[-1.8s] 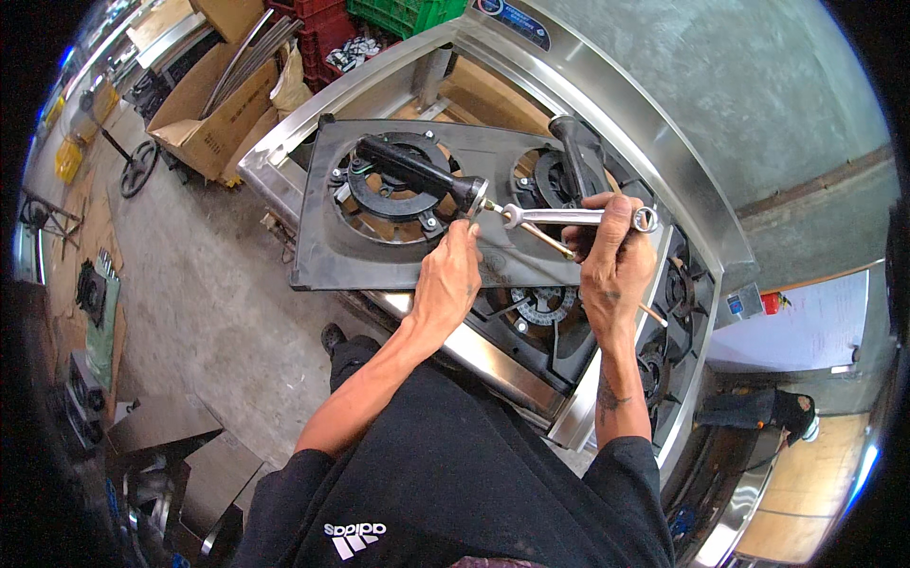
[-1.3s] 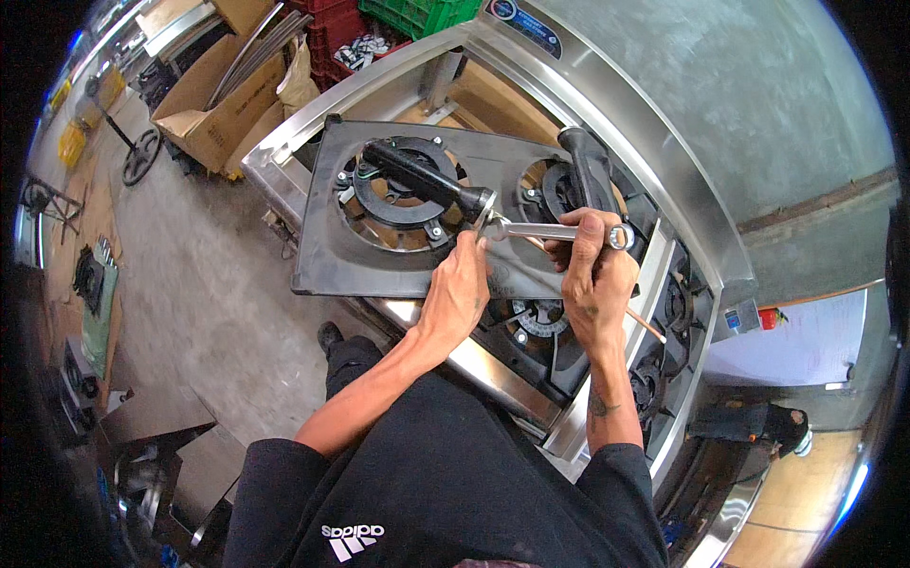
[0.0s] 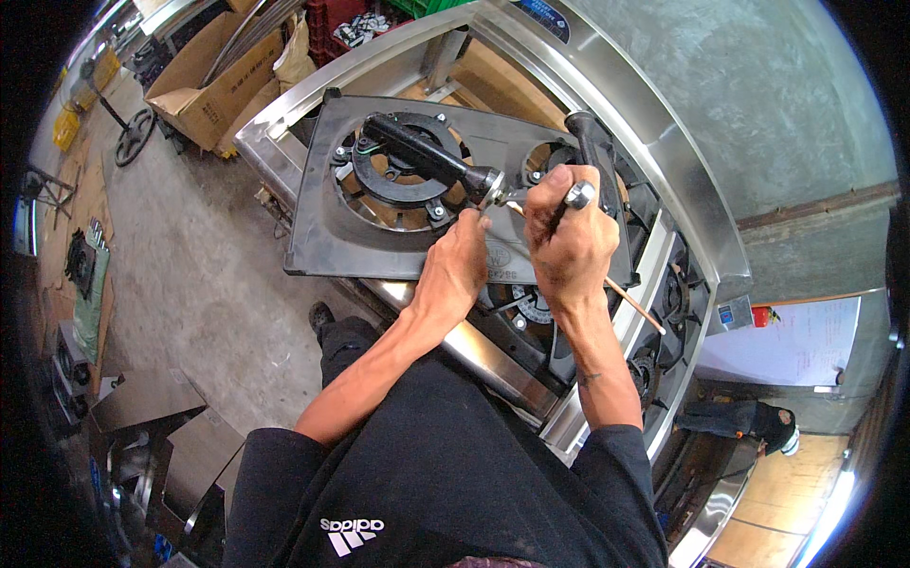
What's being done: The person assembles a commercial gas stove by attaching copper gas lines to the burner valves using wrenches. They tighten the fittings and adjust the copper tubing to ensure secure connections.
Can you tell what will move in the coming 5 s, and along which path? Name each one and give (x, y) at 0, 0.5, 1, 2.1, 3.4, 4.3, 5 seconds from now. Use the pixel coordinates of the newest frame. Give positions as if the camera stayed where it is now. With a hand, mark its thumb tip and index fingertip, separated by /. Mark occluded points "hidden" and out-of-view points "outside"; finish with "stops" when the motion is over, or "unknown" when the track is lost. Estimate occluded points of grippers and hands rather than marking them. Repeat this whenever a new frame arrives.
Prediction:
large silver combination wrench: (547, 202) (547, 148) (542, 143) (550, 149) (529, 152) (550, 151) (551, 158)
right hand: (547, 168)/(557, 179) (556, 99)/(559, 118) (569, 94)/(552, 124) (587, 85)/(599, 92) (552, 87)/(531, 106) (607, 98)/(595, 106) (624, 93)/(618, 96)

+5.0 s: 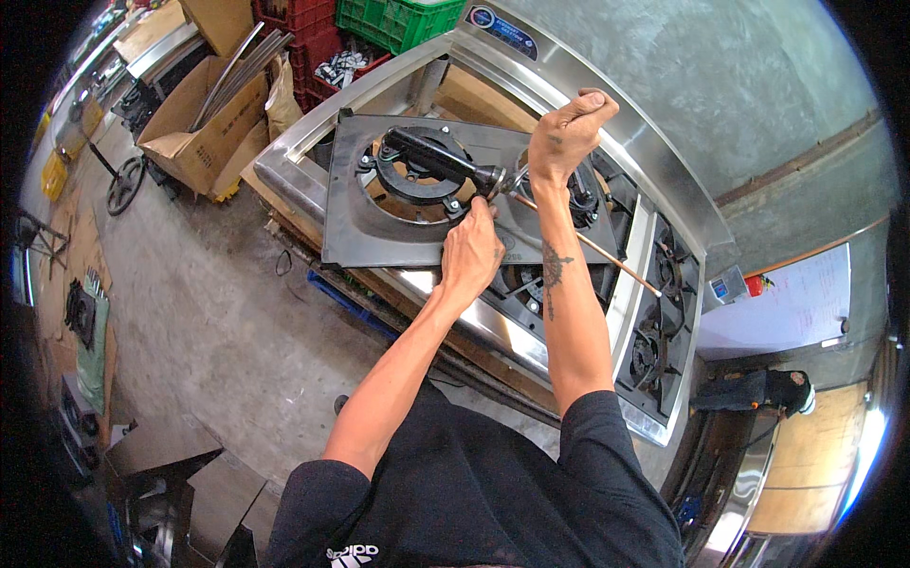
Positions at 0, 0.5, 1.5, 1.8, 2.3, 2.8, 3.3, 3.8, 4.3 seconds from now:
large silver combination wrench: (540, 153) (530, 153) (530, 151) (529, 150) (529, 148) stops
left hand: (486, 226)/(482, 214) (487, 231)/(483, 215) (492, 222)/(485, 217) (493, 217)/(485, 216) (491, 219)/(483, 211) (501, 205)/(485, 213) (500, 198)/(481, 211) stops
right hand: (591, 92)/(587, 95) (568, 91)/(571, 92) (565, 74)/(566, 87) (556, 78)/(562, 86) (558, 73)/(558, 82) (559, 71)/(557, 81) (552, 71)/(549, 80) (545, 78)/(539, 88) (536, 80)/(540, 82)

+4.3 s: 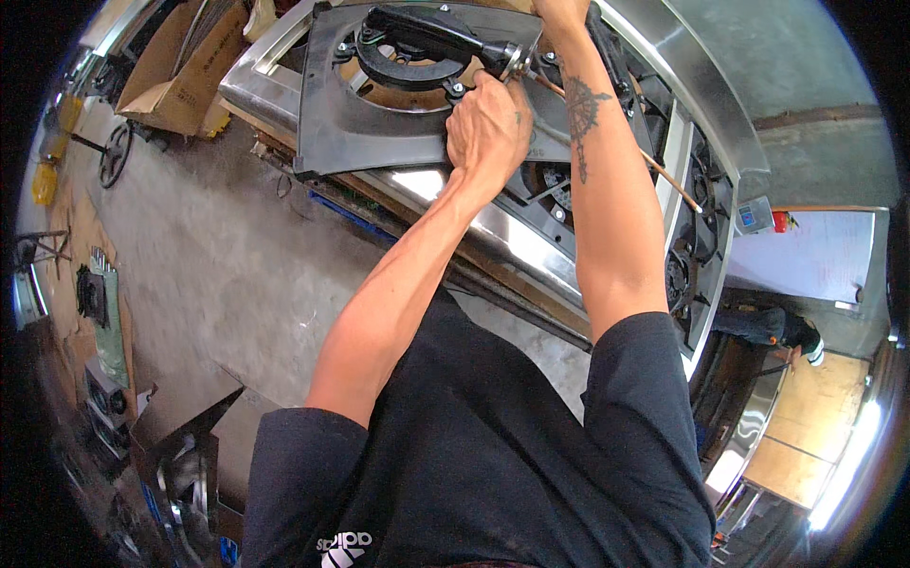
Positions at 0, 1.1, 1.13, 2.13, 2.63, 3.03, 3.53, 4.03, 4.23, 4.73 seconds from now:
large silver combination wrench: (542, 31) (524, 47) (526, 41) (561, 25) (567, 39) (573, 51) (581, 71) hidden hidden hidden
left hand: (515, 83)/(492, 103) (510, 94)/(486, 107) (508, 93)/(485, 107) (508, 91)/(484, 91) (514, 116)/(498, 91) (516, 110)/(492, 90) (510, 90)/(487, 92) (523, 102)/(495, 96) (511, 107)/(486, 90) (509, 93)/(479, 92)
right hand: outside outside outside outside outside (479, 60)/(509, 60) (656, 71)/(625, 65) (553, 27)/(555, 26) outside outside

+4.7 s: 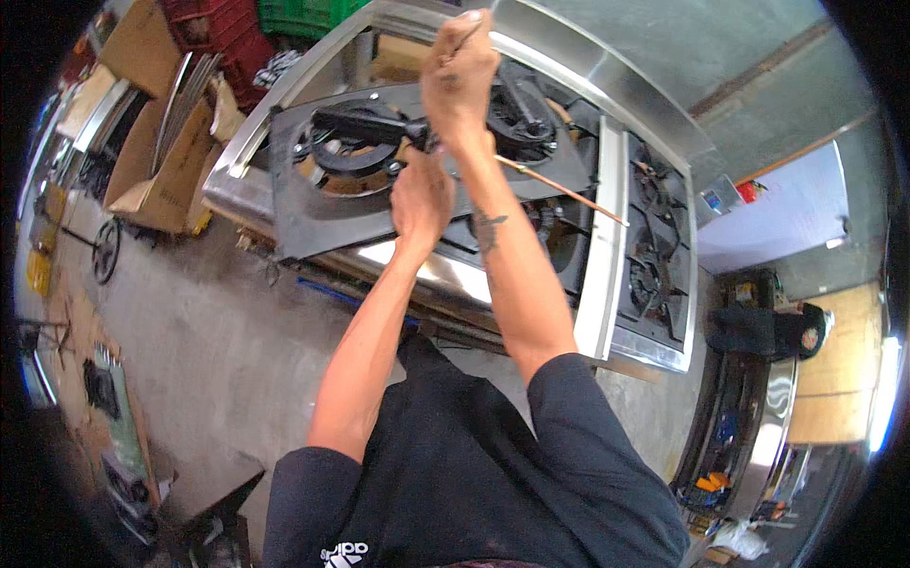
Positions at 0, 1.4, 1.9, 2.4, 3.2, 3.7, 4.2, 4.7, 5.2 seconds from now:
large silver combination wrench: hidden (443, 92) outside (590, 198) (583, 169) (412, 157) (559, 196) (584, 153) (581, 113)
small silver wrench: hidden (426, 146) (415, 178) (371, 147) (195, 164) (199, 133) (271, 79) (321, 108) (320, 87)
black two-burner stove plate with gas line: (429, 159) (429, 159) (429, 159) (429, 159) (429, 159) (429, 159) (429, 159) (427, 147) (430, 123)
left hand: (443, 159)/(419, 163) (438, 147)/(417, 160) (427, 171)/(426, 198) (390, 136)/(385, 127) (216, 136)/(216, 144) (197, 128)/(206, 136) (277, 79)/(281, 90) (331, 107)/(317, 114) (329, 87)/(304, 110)
right hand: (454, 14)/(457, 31) (464, 4)/(455, 26) outside/(495, 14) (511, 176)/(525, 172) (539, 165)/(538, 142) (380, 153)/(398, 154) (537, 153)/(553, 170) (512, 112)/(541, 112) (520, 81)/(549, 92)

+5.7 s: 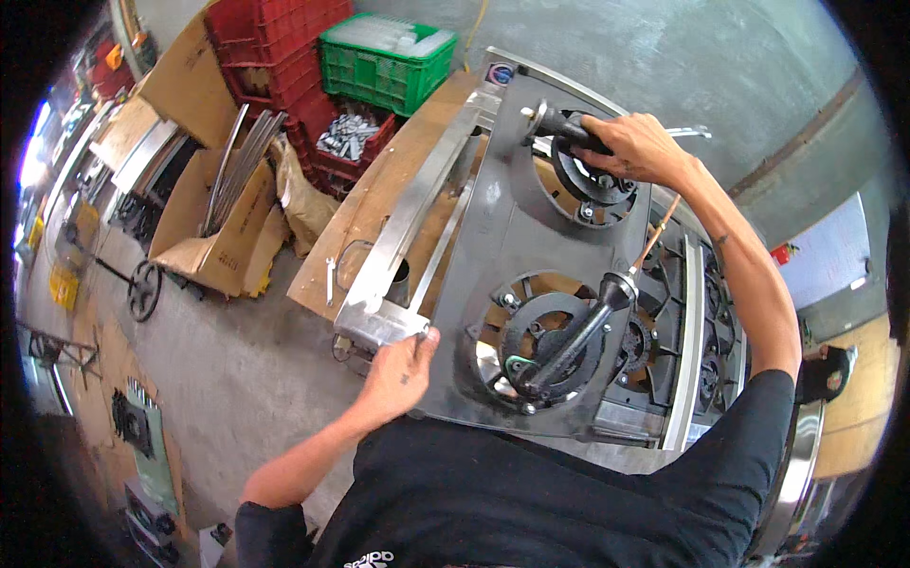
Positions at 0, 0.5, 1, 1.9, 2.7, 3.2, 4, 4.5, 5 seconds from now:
large silver combination wrench: (663, 135) (528, 116) (494, 180) (373, 419) (352, 380) (348, 371) (349, 305) stops
small silver wrench: (419, 344) (452, 399) (497, 418) (282, 327) (370, 273) stops
black two-burner stove plate with gas line: (547, 248) (491, 269) (481, 280) stops
copper tube with brass nuts: hidden hidden hidden (358, 206) (358, 206) (360, 207) (316, 184) (290, 221) (263, 282)
left hand: (435, 330)/(417, 361) (446, 388)/(453, 413) (490, 397)/(491, 431) (270, 308)/(278, 315) (345, 249)/(345, 247) (376, 219)/(370, 212) (338, 199)/(334, 201) (314, 243)/(317, 246) (306, 261)/(317, 262)
right hand: (580, 152)/(596, 137) (463, 186)/(467, 161) (440, 203)/(432, 181) (315, 371)/(323, 341) (310, 337)/(322, 324) (341, 389)/(345, 387) (326, 309)/(339, 318) (277, 320)/(278, 322) (264, 374)/(261, 369)

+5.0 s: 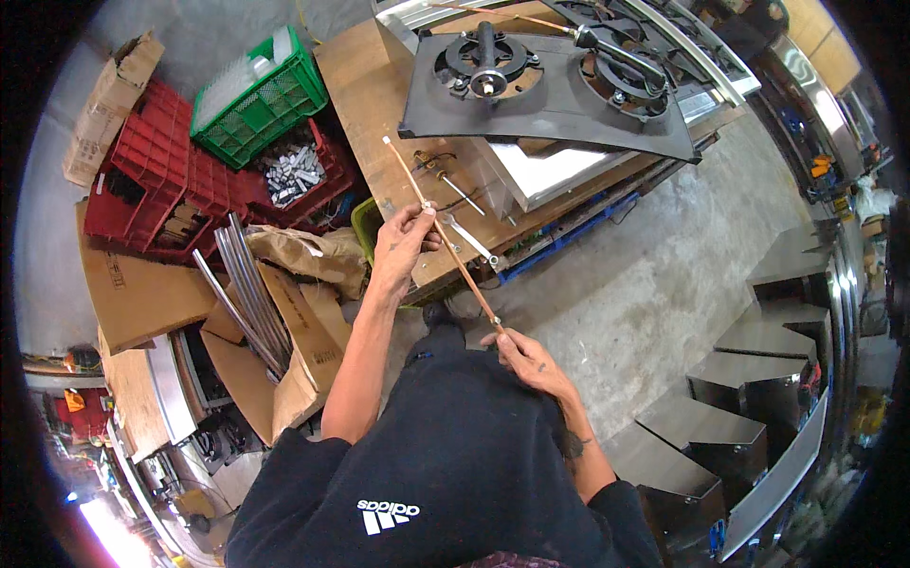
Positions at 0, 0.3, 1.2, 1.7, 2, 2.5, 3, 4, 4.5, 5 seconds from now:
copper tube with brass nuts: (444, 237) (466, 231) (506, 227) (480, 216) (478, 227) (472, 263) (470, 226) (476, 201) (485, 197) (483, 187)
left hand: (433, 209)/(433, 208) (460, 199)/(452, 197) (500, 111)/(509, 122) (504, 114)/(524, 124) (500, 182)/(524, 199) (499, 139)/(514, 148) (507, 150)/(519, 162) (506, 117)/(528, 131) (512, 140)/(535, 158) (517, 163)/(535, 168)
right hand: (501, 336)/(487, 344) (517, 334)/(505, 341) (523, 365)/(504, 371) (497, 388)/(484, 389) (488, 391)/(472, 394) (508, 377)/(470, 366) (490, 328)/(493, 321) (504, 335)/(496, 336) (536, 148)/(549, 157) (503, 120)/(525, 124)

